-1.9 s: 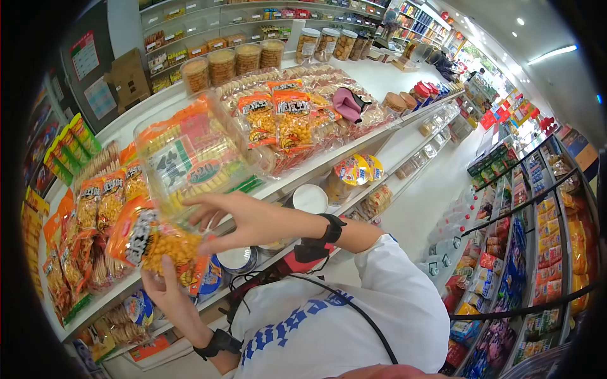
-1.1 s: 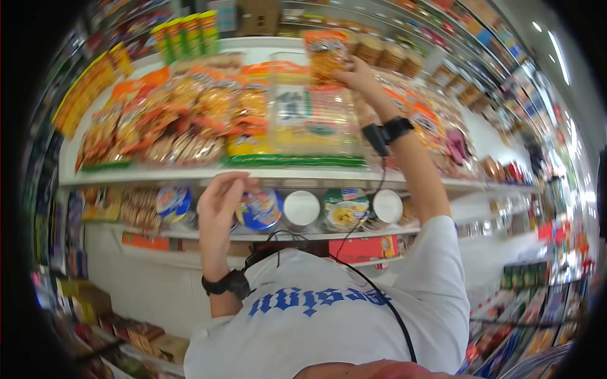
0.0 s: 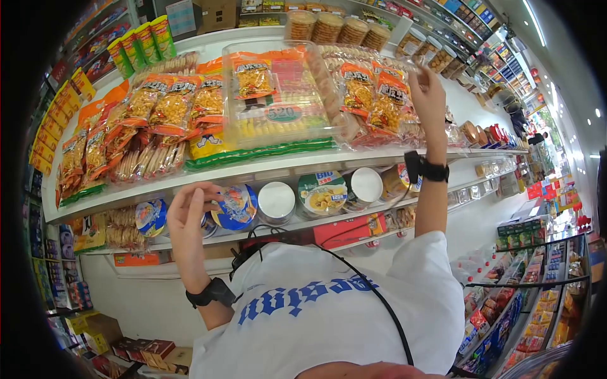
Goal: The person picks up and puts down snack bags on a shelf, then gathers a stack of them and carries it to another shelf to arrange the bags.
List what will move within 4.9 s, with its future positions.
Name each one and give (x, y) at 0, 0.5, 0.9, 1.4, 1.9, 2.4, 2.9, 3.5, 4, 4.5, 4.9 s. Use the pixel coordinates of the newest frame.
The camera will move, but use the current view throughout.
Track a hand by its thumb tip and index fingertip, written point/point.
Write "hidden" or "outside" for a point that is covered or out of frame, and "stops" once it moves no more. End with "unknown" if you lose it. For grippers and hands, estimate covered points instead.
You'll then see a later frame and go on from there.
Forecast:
orange snack bag: (253, 76) (253, 76) (256, 78) (265, 85) (297, 88) (278, 113) (263, 120) (273, 124) (259, 129) (243, 127) hidden
orange snack bag: (389, 102) (402, 109) (410, 94) (366, 109) (376, 105) (298, 139) (279, 150) (282, 158) (267, 155) (255, 156) (235, 159)
left hand: (198, 189)/(209, 184) (254, 63)/(258, 64) (260, 83)/(255, 79) (273, 82)/(262, 72) (309, 97)/(261, 31) (298, 163)/(270, 123) (276, 162)/(268, 137) (279, 158)/(263, 134) (233, 153)/(248, 138) (243, 156)/(222, 134) (232, 142)/(228, 125)
right hand: (408, 74)/(420, 64) (388, 123)/(415, 109) (398, 108)/(417, 92) (353, 134)/(370, 104) (365, 142)/(384, 111) (298, 174)/(313, 133) (309, 167)/(315, 135) (309, 171)/(308, 141) (305, 182)/(306, 157) (325, 158)/(329, 133) (370, 112)/(370, 93)

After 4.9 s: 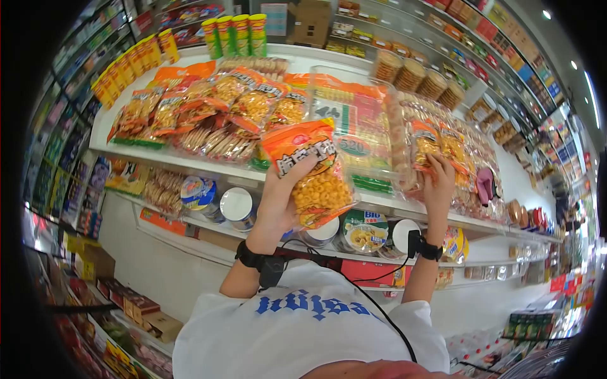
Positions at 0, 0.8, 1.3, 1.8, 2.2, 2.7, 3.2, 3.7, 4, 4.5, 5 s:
orange snack bag: (311, 175) (322, 165) hidden hidden hidden hidden hidden hidden hidden hidden hidden
orange snack bag: (426, 147) (356, 170) (344, 172) (322, 180) (327, 179) hidden hidden hidden hidden hidden hidden
orange snack bag: (455, 150) (455, 150) (455, 150) (455, 150) (450, 158) (329, 169) (341, 187) (317, 183) (314, 182) (337, 182) (357, 183)
orange snack bag: hidden hidden hidden hidden hidden hidden hidden hidden (465, 169) (346, 164) (374, 216)
left hand: (311, 159)/(310, 143) (331, 172)/(323, 155) (340, 181)/(332, 153) (313, 164)/(308, 149) (318, 166)/(313, 151) (311, 176)/(319, 161) (317, 210)/(316, 177) (305, 175)/(317, 163) (304, 179)/(316, 163) (329, 179)/(322, 155) (347, 202)/(314, 143)
right hand: (431, 170)/(436, 152) (348, 209)/(367, 173) (340, 215)/(356, 171) (450, 171)/(474, 148) (450, 174)/(457, 162) (339, 241)/(350, 205) (345, 236)/(369, 184) (447, 187)/(471, 158) (472, 187)/(474, 174) (354, 231)/(351, 208) (348, 245)/(363, 189)

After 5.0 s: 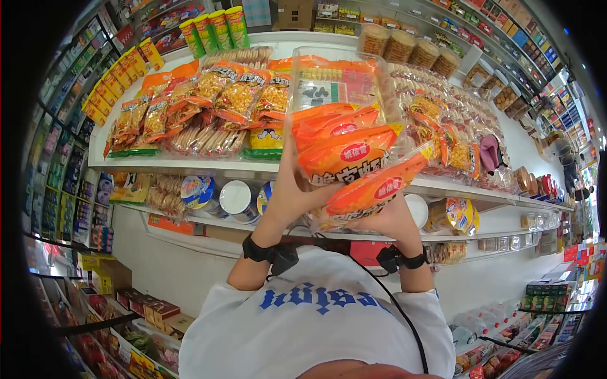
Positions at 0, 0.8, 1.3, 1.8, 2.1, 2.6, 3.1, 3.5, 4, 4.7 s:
orange snack bag: (368, 194) (346, 45) (332, 50) (313, 62) (321, 72) (317, 77) (317, 65) (318, 54) stops
orange snack bag: hidden hidden hidden hidden (209, 83) (213, 86) (300, 76) (319, 92) (317, 104) (317, 114)
orange snack bag: (239, 97) (239, 97) (239, 97) (239, 97) (239, 97) (239, 97) (239, 97) (247, 94) (240, 71) (306, 59)
left hand: (335, 182)/(297, 125) (317, 40)/(324, 46) (312, 39)/(316, 40) (238, 50)/(241, 43) (196, 93)/(182, 85) (202, 91)/(191, 86) (267, 109)/(261, 93) (244, 96)/(227, 96) (241, 84)/(217, 66) (242, 102)/(233, 90)
right hand: (343, 228)/(354, 167) (344, 66)/(341, 44) (328, 65)/(330, 46) (311, 75)/(319, 58) (314, 73)/(330, 70) (312, 72)/(337, 67) (304, 81)/(310, 66) (332, 96)/(340, 94) (307, 87)/(312, 85) (306, 70)/(312, 57)

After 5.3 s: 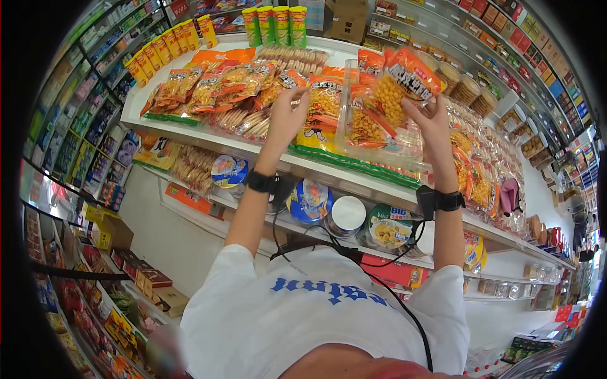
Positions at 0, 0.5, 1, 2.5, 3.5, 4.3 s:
orange snack bag: (403, 87) (367, 120) (364, 123) hidden hidden hidden
orange snack bag: (286, 85) (311, 73) (399, 107) hidden hidden hidden
orange snack bag: (325, 102) (325, 102) (333, 107) (413, 107) (417, 136) hidden
orange snack bag: hidden hidden (291, 89) (291, 89) (390, 138) (392, 150)
left hand: (307, 95)/(308, 91) (309, 83)/(296, 74) (349, 126)/(341, 101) (375, 129)/(387, 103) (370, 135)/(382, 109) (318, 134)/(318, 110)
right hand: (408, 100)/(420, 84) (381, 130)/(398, 110) (397, 125)/(403, 108) (411, 136)/(415, 114) (397, 152)/(413, 130) (381, 186)/(400, 151)

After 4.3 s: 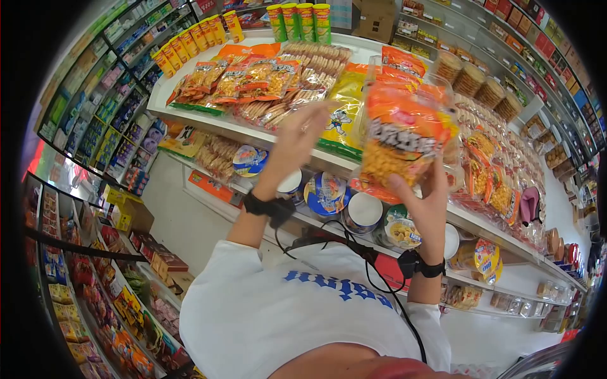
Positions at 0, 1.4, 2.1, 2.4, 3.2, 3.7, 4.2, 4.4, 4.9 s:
orange snack bag: (258, 81) (388, 148) (423, 167) (434, 161) (426, 156) (420, 152) (426, 160) (428, 163) hidden
orange snack bag: hidden (254, 78) (259, 75) (258, 68) (410, 152) (401, 187) (425, 182) (428, 199) (454, 72)
left hand: (332, 124)/(333, 102) (364, 179)/(358, 108) (265, 86)/(252, 75) (256, 74)/(251, 76) (371, 189)/(362, 108) (378, 201)/(362, 113) (394, 233)/(392, 137) (399, 219)/(391, 124) (316, 137)/(304, 99)
right hand: (391, 179)/(413, 144) (384, 183)/(396, 147) (407, 192)/(426, 163) (419, 181)/(436, 160) (391, 191)/(430, 138) (390, 231)/(433, 147) (411, 220)/(445, 170) (402, 224)/(436, 168) (449, 76)/(462, 68)

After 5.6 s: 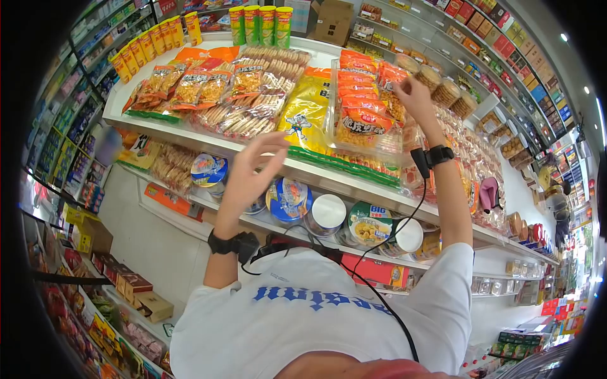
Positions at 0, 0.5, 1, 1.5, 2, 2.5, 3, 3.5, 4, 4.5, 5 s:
orange snack bag: (364, 126) (364, 126) (353, 120) (355, 126) stops
orange snack bag: (247, 81) (247, 81) (247, 81) (247, 81) (253, 80) (252, 86) (251, 78) (339, 155) (354, 162) (350, 181) (435, 122)
orange snack bag: (462, 186) (462, 186) (462, 186) (462, 186) (462, 186) (460, 186) (459, 184) (480, 189) (384, 168) (392, 187) (447, 118)
left hand: (284, 155)/(286, 136) (336, 164)/(346, 145) (338, 160)/(344, 142) (290, 110)/(291, 96) (263, 91)/(256, 73) (259, 85)/(234, 61) (261, 77)/(215, 56) (335, 174)/(343, 136) (365, 169)/(366, 156) (377, 212)/(367, 159) (333, 164)/(331, 134)
right hand: (392, 91)/(402, 82) (410, 78)/(404, 79) (357, 125)/(350, 111) (388, 157)/(384, 145) (454, 198)/(458, 191) (442, 193)/(463, 183) (447, 196)/(457, 186) (484, 210)/(490, 204) (384, 244)/(387, 218) (377, 216)/(388, 185) (440, 131)/(457, 122)

